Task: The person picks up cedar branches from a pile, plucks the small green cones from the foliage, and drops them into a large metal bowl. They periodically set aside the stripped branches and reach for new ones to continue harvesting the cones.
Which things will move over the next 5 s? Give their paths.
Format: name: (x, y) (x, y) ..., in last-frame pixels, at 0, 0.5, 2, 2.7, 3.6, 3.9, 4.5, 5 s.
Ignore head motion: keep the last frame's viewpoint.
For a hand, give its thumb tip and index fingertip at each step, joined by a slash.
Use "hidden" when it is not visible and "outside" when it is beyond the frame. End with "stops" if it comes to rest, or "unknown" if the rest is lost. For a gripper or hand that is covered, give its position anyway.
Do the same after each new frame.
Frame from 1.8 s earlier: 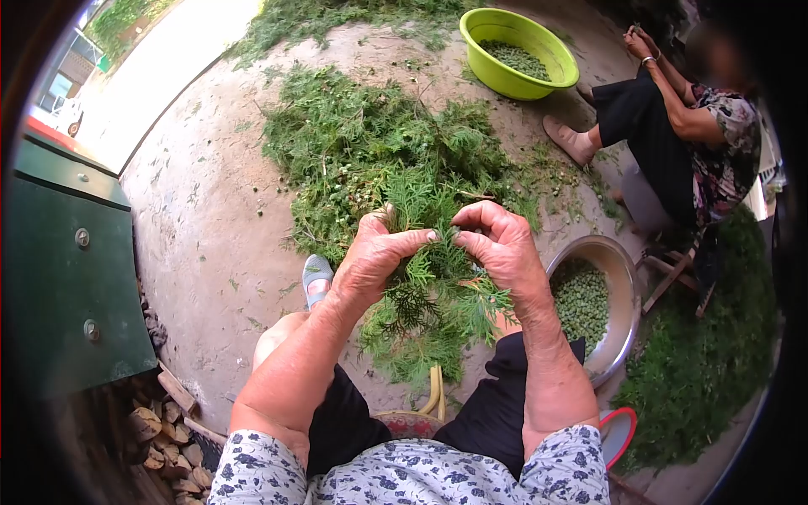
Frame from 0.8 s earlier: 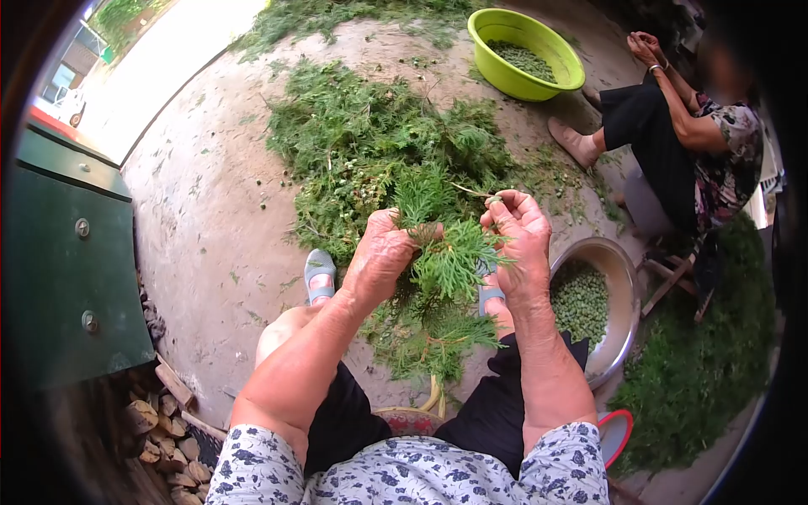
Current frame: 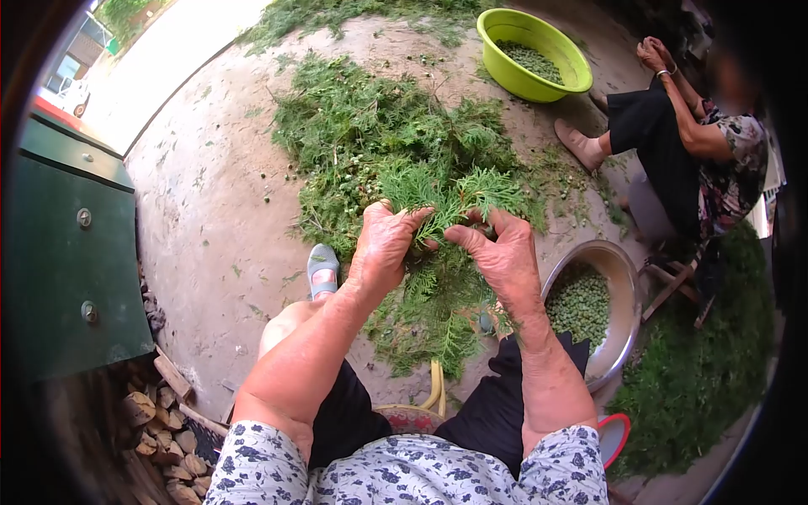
leafy cedar branch: (444, 225) (446, 223) (455, 205) (453, 214) (454, 219) (446, 227) (440, 223) (397, 189)
handful of small green cones: hidden hidden hidden hidden (398, 209) (365, 204) hidden hidden
left hand: (429, 201)/(410, 206) (432, 225)/(424, 208) (458, 227)/(447, 213) (439, 206)/(442, 209) (393, 179)/(402, 181) (376, 177)/(380, 179) (417, 214)/(432, 213) (366, 205)/(377, 184)
right hand: (452, 227)/(462, 223) (479, 215)/(474, 217) (465, 209)/(462, 209) (466, 218)/(457, 223) (493, 204)/(504, 220) (524, 188)/(509, 198) (516, 182)/(491, 190) (457, 237)/(455, 220)

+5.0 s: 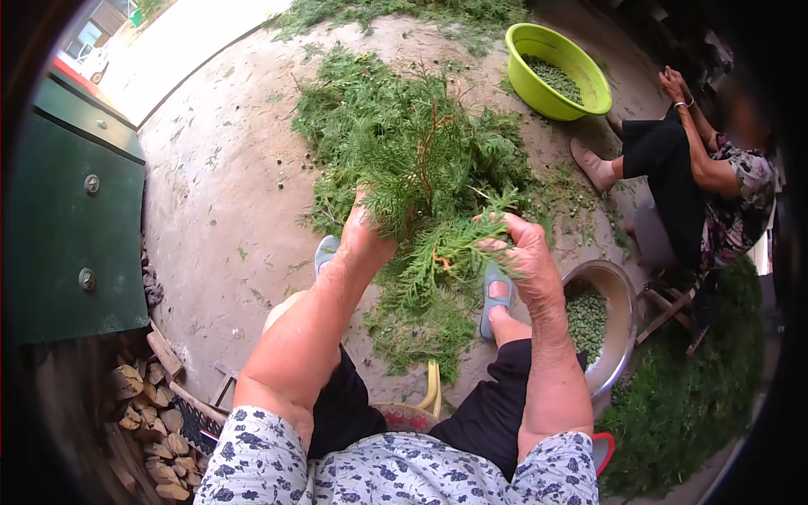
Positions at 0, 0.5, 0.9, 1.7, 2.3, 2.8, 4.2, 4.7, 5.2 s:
leafy cedar branch: (423, 189) (418, 201) (492, 191) (546, 177) (550, 170) (545, 176) (553, 165) (537, 186) (534, 197)
handful of small green cones: hidden hidden hidden hidden (418, 228) hidden (405, 211) (382, 197) (360, 184)
left hand: (392, 201)/(404, 182) (391, 192)/(404, 187) (398, 167)/(402, 173) (411, 193)/(411, 213) (427, 201)/(428, 201) (401, 184)/(402, 176) (409, 166)/(418, 175) (393, 158)/(393, 178) (317, 126)/(320, 162)
right hand: (480, 242)/(478, 225) (437, 251)/(449, 244) (502, 222)/(494, 228) (573, 204)/(563, 196) (578, 199)/(567, 192) (575, 200)/(564, 199) (576, 199)/(569, 196) (569, 203)/(552, 212) (578, 215)/(563, 220)

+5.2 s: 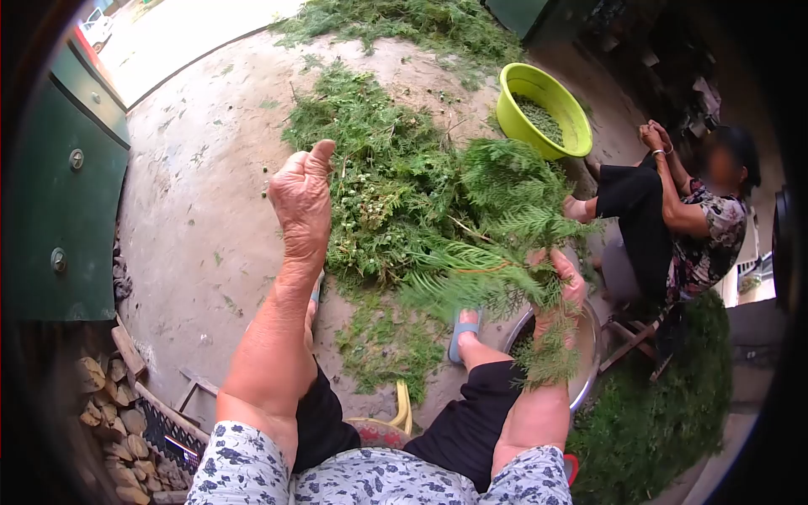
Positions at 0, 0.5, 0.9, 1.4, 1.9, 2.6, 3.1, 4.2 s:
leafy cedar branch: (520, 234) (571, 212) (537, 217) (492, 221) (498, 232) (500, 218) (497, 216) (502, 201)
handful of small green cones: (366, 206) (348, 192) (359, 195) (373, 200) (388, 204) (384, 216) hidden (376, 249)
left hand: (336, 144)/(331, 180) (339, 162)/(352, 173) (440, 214)/(443, 217) (463, 253)/(467, 235) (388, 177)/(393, 175) (382, 180)/(393, 194) (453, 269)/(458, 271) (361, 221)/(368, 229)
right hand: (559, 252)/(544, 255) (581, 268)/(571, 264) (542, 262)/(535, 264) (484, 272)/(467, 261) (510, 259)/(502, 265) (491, 239)/(490, 255) (494, 238)/(478, 240) (487, 243)/(487, 245)

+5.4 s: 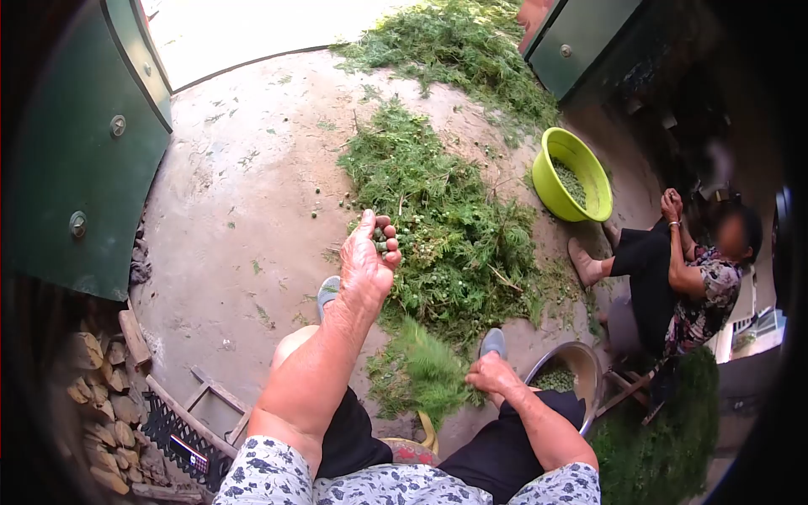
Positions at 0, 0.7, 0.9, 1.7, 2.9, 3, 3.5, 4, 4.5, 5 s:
thin cedar twig with green cones: (496, 273) (496, 273) (496, 273) (496, 273) (496, 273) (496, 273) (496, 273) (477, 276) (476, 274) (473, 308)
handful of small green cones: (380, 240) (354, 244) (393, 282) hidden hidden hidden hidden hidden hidden hidden
left hand: (365, 209)/(381, 219) (342, 215)/(354, 217) (387, 252)/(395, 251) (586, 452)/(593, 422) (416, 248)/(421, 250) (409, 240)/(414, 242) (401, 226)/(408, 228) (423, 232)/(427, 236) (437, 244)/(440, 246) (440, 301)/(440, 306)
right hand: (468, 378)/(475, 376) (427, 208)/(422, 199) (441, 282)/(424, 275) (585, 407)/(573, 387) (541, 328)/(534, 324) (507, 324)/(500, 321) (483, 286)/(489, 282) (482, 293)/(484, 295) (472, 293)/(475, 291) (465, 336)/(459, 330)

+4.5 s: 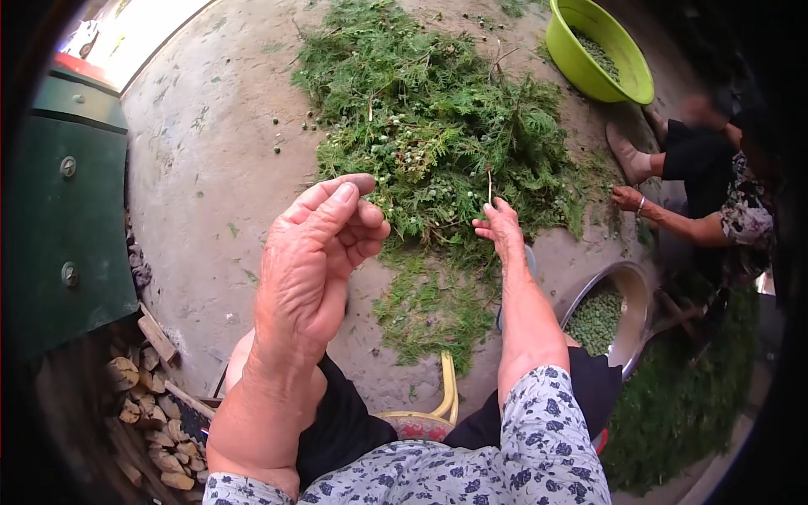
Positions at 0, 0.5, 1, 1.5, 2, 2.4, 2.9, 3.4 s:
thin cedar twig with green cones: (490, 181) (475, 251) (407, 370) (389, 456) (417, 444) (410, 447) (410, 442) (413, 448)
left hand: (346, 186)/(365, 182) (409, 259)/(415, 261) (389, 349)/(398, 352) (405, 466)/(404, 453) (426, 459)/(422, 460) (425, 453)/(419, 458) (426, 448)/(422, 450) (425, 445)/(418, 454)
right hand: (487, 207)/(492, 202) (466, 294)/(459, 284) (424, 438)/(421, 428) (459, 458)/(459, 448) (465, 436)/(469, 425) (503, 407)/(507, 396) (439, 441)/(446, 427) (471, 450)/(465, 440)

